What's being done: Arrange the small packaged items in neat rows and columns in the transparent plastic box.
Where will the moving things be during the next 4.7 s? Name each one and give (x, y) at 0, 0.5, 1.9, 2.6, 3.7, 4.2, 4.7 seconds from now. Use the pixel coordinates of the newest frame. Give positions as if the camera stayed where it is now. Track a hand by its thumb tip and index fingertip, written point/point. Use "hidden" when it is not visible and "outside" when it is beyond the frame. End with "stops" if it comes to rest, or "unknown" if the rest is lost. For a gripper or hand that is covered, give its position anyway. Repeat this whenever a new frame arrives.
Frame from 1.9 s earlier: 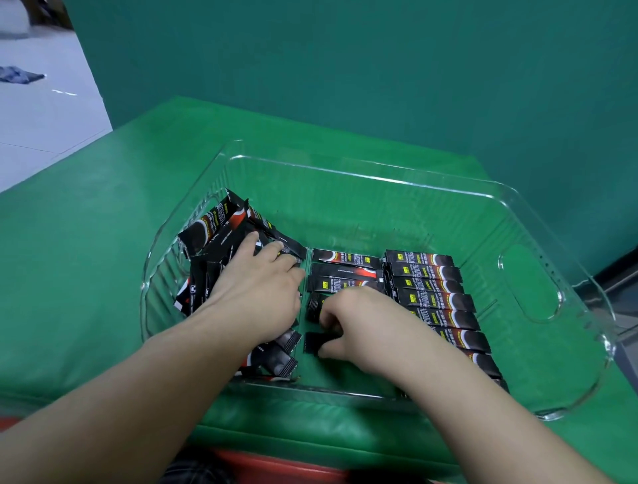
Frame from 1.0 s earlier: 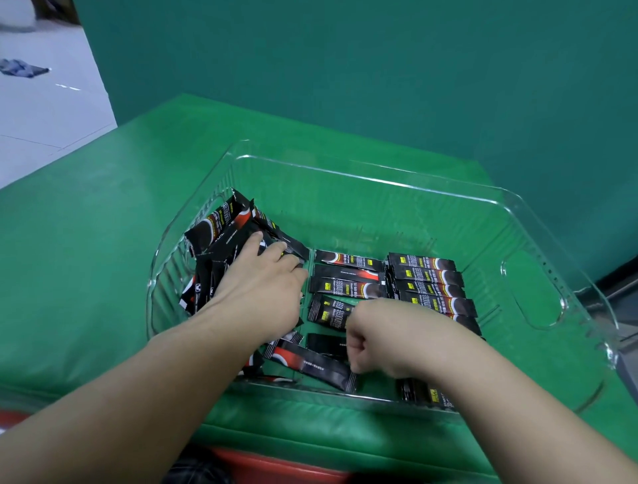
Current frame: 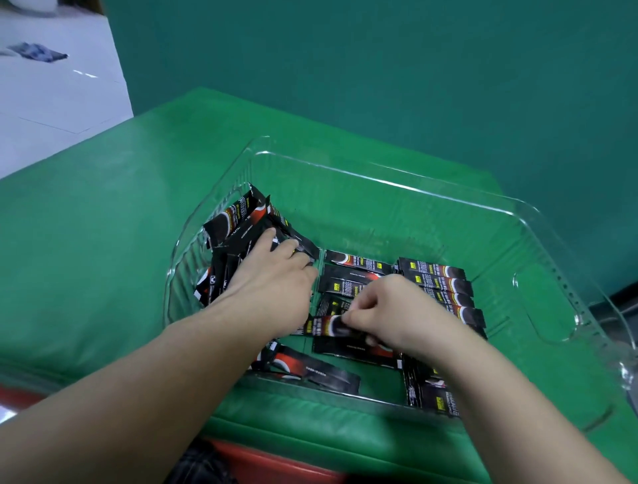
black coffee sachet with yellow label: (337, 307) (337, 307) (345, 320) (348, 318) (339, 322) (342, 321) (347, 330)
black coffee sachet with yellow label: (329, 326) (336, 347) (336, 354) stops
left hand: (311, 280)/(321, 257) (317, 301)/(322, 256) (307, 306)/(318, 265) (310, 301)/(315, 261) stops
right hand: (343, 317)/(351, 334) (359, 342)/(360, 342) (339, 324)/(343, 304) (342, 317)/(337, 291) (340, 319)/(335, 300) (349, 299)/(346, 286) (362, 306)/(359, 295)

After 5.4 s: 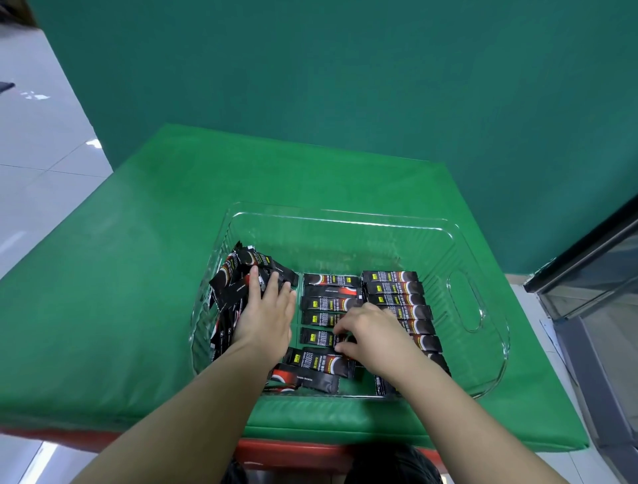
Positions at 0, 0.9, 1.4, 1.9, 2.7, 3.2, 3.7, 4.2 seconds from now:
black coffee sachet with red patch: (303, 379) (303, 379) (303, 379) (298, 379) (315, 383) (325, 385) stops
black coffee sachet with yellow label: hidden hidden hidden (274, 390) (288, 388) (341, 301) (329, 279) (329, 278)
right hand: (331, 340)/(327, 320) (332, 353)/(323, 333) (335, 360)/(330, 340) (308, 380)/(312, 369) (298, 385)/(295, 383) (370, 298)/(361, 291) (339, 285)/(332, 265) (341, 300)/(341, 287)

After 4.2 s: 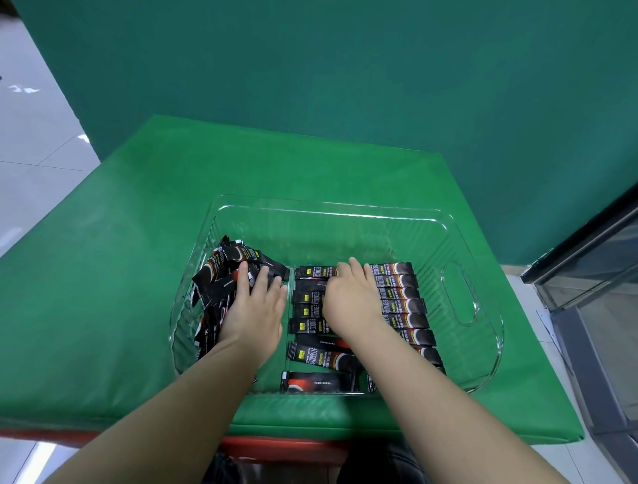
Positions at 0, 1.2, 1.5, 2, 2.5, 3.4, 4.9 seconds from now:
black coffee sachet with red patch: (327, 341) (327, 341) (327, 341) (327, 341) (327, 341) (327, 341) (311, 341)
right hand: (333, 294)/(333, 281) (348, 302)/(342, 269) (345, 298)/(339, 263) (359, 286)/(359, 271) (356, 278)/(377, 259) (307, 292)/(316, 266) (317, 356)/(314, 331)

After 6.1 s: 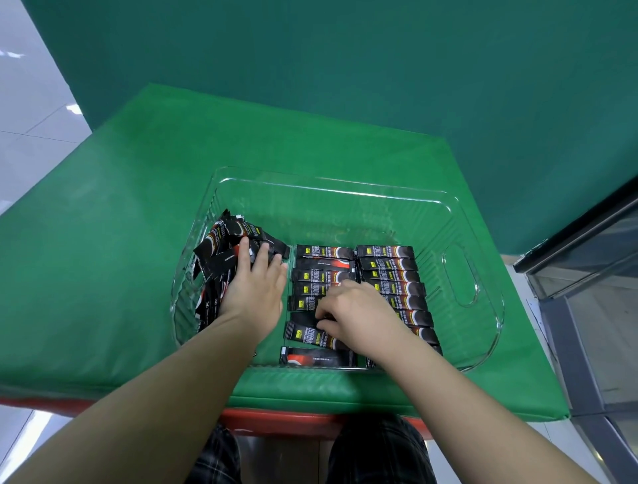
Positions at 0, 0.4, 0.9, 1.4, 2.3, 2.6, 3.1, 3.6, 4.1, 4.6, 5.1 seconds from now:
black coffee sachet with striped print: hidden hidden hidden hidden hidden hidden hidden (244, 228) (244, 228) (244, 228) (285, 211)
right hand: (313, 319)/(313, 308) (313, 335)/(302, 318) (327, 333)/(324, 321) (312, 357)/(309, 342) (333, 344)/(333, 350) (321, 358)/(324, 346) (341, 339)/(340, 347) (319, 317)/(319, 293) (307, 315)/(315, 287) (261, 238)/(249, 215) (286, 226)/(285, 199)

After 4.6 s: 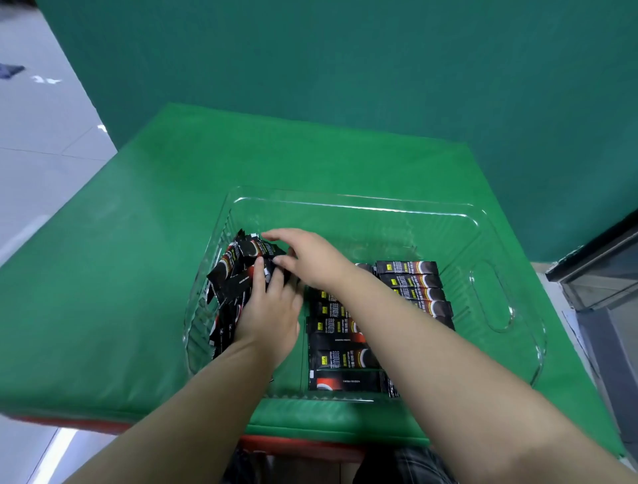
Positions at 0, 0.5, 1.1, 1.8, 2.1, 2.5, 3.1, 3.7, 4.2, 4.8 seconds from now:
black coffee sachet with striped print: (259, 247) (300, 228) (329, 279) (319, 281) (316, 280) hidden hidden hidden hidden hidden
left hand: (302, 309)/(301, 269) (304, 312)/(306, 269) (304, 313)/(305, 270) (304, 312)/(306, 269) (305, 312)/(307, 270) (303, 311)/(302, 270) (302, 310)/(302, 269) (303, 311)/(303, 271) (295, 313)/(302, 273) (297, 321)/(296, 284)
right hand: (276, 257)/(264, 233) (301, 245)/(300, 216) (342, 282)/(345, 272) (317, 281)/(305, 272) (308, 273)/(302, 262) (294, 263)/(288, 250) (293, 258)/(289, 255) (294, 263)/(284, 253) (334, 280)/(320, 272) (295, 265)/(290, 254)

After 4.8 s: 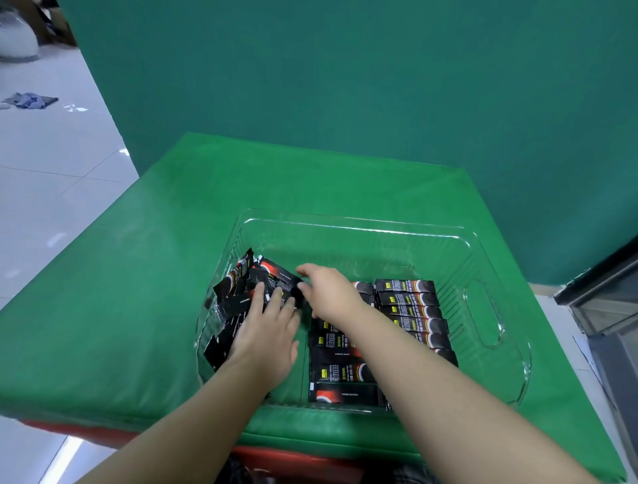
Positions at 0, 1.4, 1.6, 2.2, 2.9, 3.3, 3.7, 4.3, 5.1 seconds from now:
black coffee sachet with red patch: (282, 275) (320, 299) (317, 304) hidden hidden hidden (322, 308) stops
black coffee sachet with yellow label: hidden (272, 277) (272, 277) (272, 277) (272, 276) (275, 275) (319, 267) (338, 322) (324, 320)
right hand: (300, 282)/(296, 271) (330, 312)/(324, 301) (330, 320)/(307, 304) (327, 302)/(302, 284) (282, 282)/(276, 262) (276, 273)/(279, 270) (334, 256)/(327, 242) (353, 309)/(368, 309) (326, 309)/(324, 305)

